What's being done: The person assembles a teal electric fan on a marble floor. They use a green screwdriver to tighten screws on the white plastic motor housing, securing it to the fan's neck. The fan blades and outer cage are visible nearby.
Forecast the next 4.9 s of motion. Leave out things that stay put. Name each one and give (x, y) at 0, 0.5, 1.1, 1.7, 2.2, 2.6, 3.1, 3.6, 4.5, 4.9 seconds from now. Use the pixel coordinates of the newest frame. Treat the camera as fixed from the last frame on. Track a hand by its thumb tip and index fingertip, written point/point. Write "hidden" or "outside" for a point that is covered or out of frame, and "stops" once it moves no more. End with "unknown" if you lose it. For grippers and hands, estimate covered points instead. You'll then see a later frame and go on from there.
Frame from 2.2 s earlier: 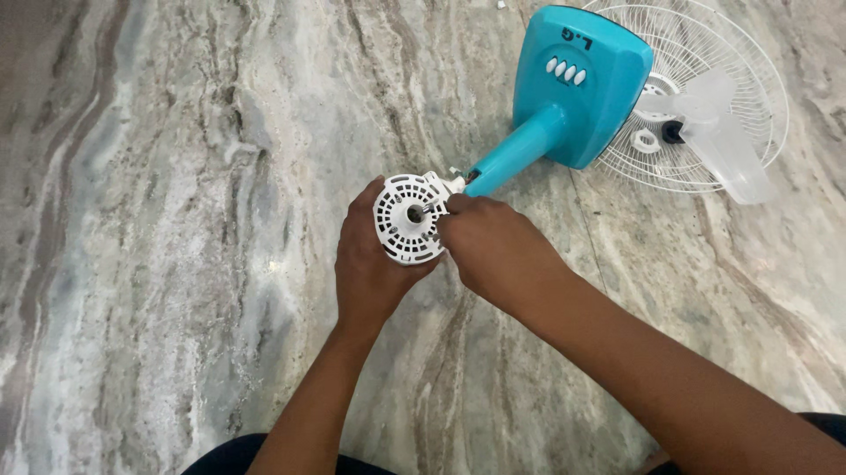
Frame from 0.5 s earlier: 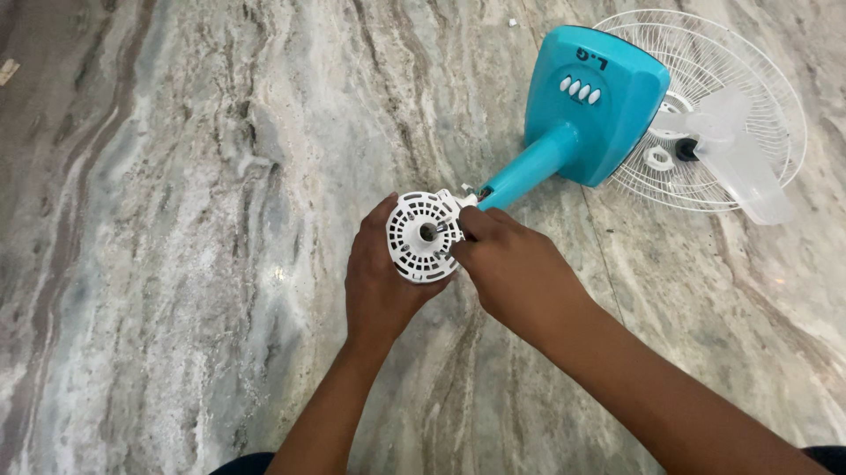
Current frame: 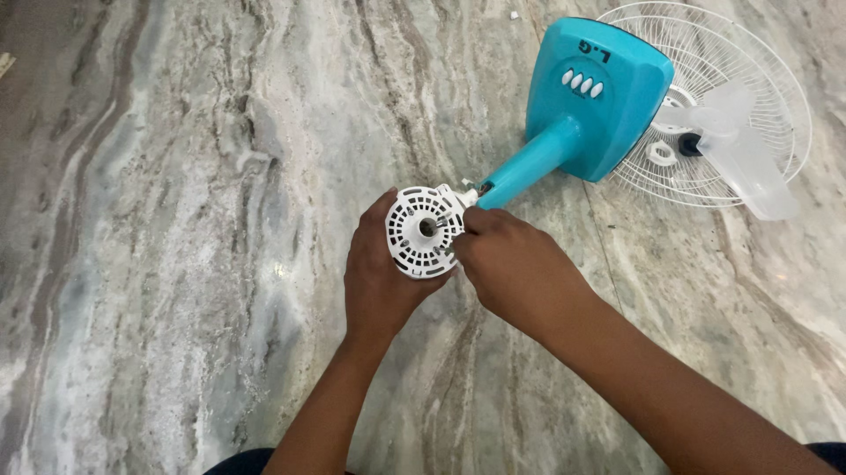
green screwdriver: (451, 251) (449, 253) (448, 249) (447, 252) (449, 250) (444, 259) (491, 277) (487, 250) (479, 250) (473, 248)
right hand: (474, 262)/(473, 264) (483, 264)/(471, 261) (486, 260)/(474, 257) (466, 262)/(467, 263) (467, 265)/(474, 267) (462, 282)/(444, 261) (498, 287)/(486, 271) (501, 257)/(496, 238) (487, 264)/(478, 227) (487, 264)/(493, 236)

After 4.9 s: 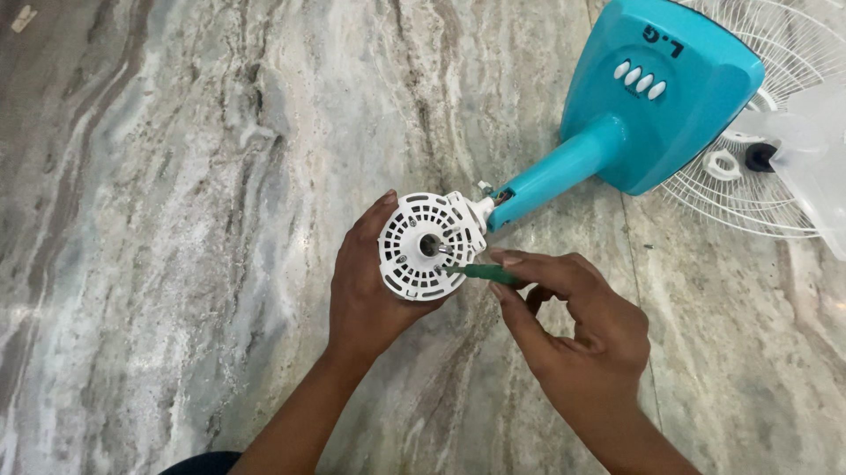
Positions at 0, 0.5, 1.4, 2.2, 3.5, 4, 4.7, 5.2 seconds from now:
green screwdriver: (484, 272) (485, 269) (484, 274) (490, 274) (487, 265) (487, 264) (491, 263) (502, 242)
right hand: (500, 292)/(510, 263) (517, 286)/(517, 259) (491, 301)/(504, 280) (506, 289)/(526, 257) (520, 284)/(520, 261) (521, 286)/(521, 266) (525, 280)/(527, 250) (523, 269)/(523, 243)

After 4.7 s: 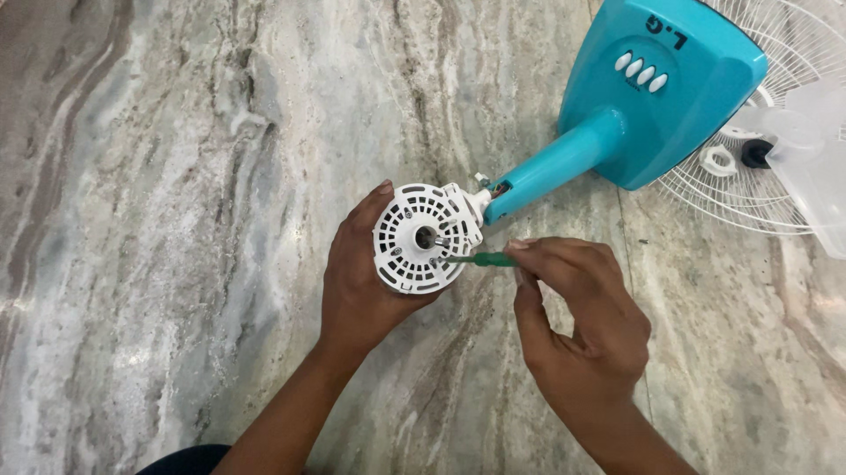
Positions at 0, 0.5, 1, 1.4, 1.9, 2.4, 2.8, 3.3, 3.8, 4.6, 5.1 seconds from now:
green screwdriver: (485, 259) (496, 237) (497, 254) (512, 263) (498, 271) (497, 281) (490, 278) (488, 279) (488, 274) (462, 255) (456, 259)
left hand: (449, 282)/(389, 192) (449, 279)/(385, 189) (450, 282)/(388, 190) (448, 284)/(387, 189) (449, 284)/(385, 189) (449, 281)/(387, 192) (448, 275)/(390, 183) (452, 275)/(394, 179) stops
right hand: (520, 276)/(522, 246) (517, 265)/(518, 239) (501, 275)/(504, 249) (508, 269)/(502, 260) (495, 281)/(492, 265) (485, 287)/(481, 271) (471, 287)/(470, 269) (467, 285)/(467, 271) (471, 279)/(469, 268) (465, 264)/(478, 267) (472, 268)/(488, 274)

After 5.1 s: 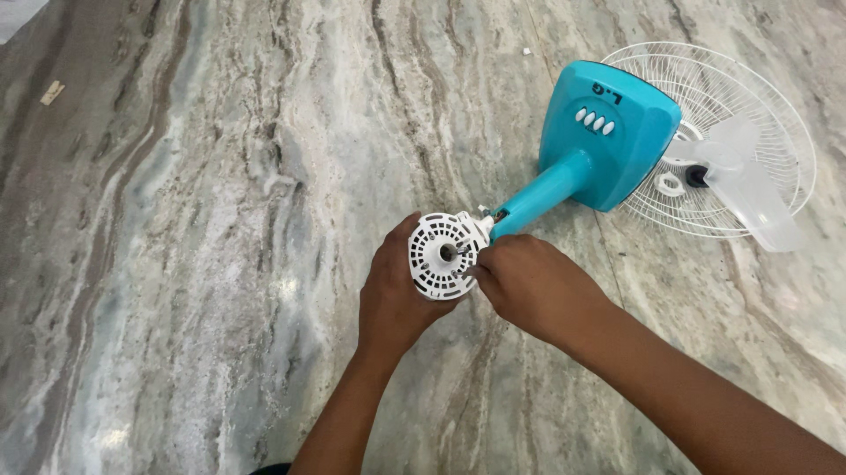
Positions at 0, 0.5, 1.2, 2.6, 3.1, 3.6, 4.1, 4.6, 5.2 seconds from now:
green screwdriver: (467, 274) (466, 273) (467, 270) (466, 272) (469, 270) (469, 271) (466, 274) (466, 275) (481, 295)
right hand: (480, 279)/(492, 284) (474, 278)/(484, 276) (490, 279)/(488, 282) (477, 278)/(486, 278) (475, 282)/(482, 279) (477, 281)/(495, 288) (477, 287)/(493, 285) (474, 283)/(481, 281) (472, 296)/(472, 285)

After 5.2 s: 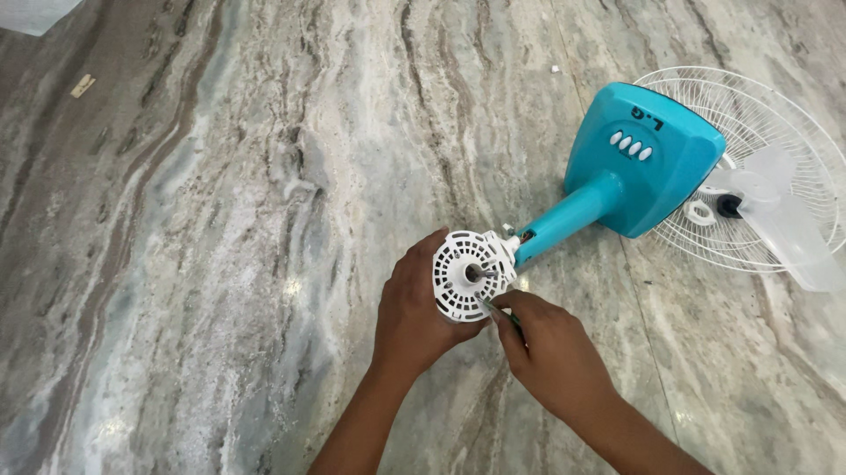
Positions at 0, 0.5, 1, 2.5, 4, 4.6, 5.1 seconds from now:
green screwdriver: (505, 318) (504, 320) (500, 300) (520, 302) (496, 292) (492, 292) (486, 293)
right hand: (497, 319)/(495, 307) (507, 330)/(502, 315) (499, 314)/(494, 294) (505, 309)/(502, 297) (500, 302)/(511, 301) (501, 303)/(514, 306) (494, 303)/(510, 309)

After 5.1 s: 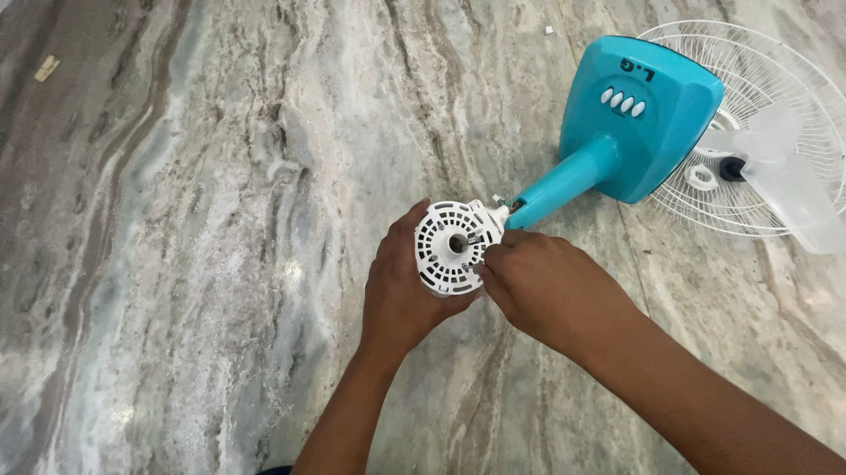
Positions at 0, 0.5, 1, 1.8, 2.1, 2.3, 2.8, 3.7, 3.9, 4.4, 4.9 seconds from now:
green screwdriver: (477, 267) (483, 265) (481, 264) (478, 266) (472, 263) (479, 262) (481, 264) (500, 268) (498, 267) (481, 263) (479, 264)
right hand: (486, 276)/(503, 282) (490, 285)/(493, 275) (492, 282)/(484, 261) (493, 275)/(500, 272) (483, 272)/(495, 271) (509, 274)/(503, 270) (509, 278)/(501, 272) (500, 287)/(491, 266) (495, 283)/(489, 267) (503, 278)/(483, 267) (489, 275)/(492, 268)

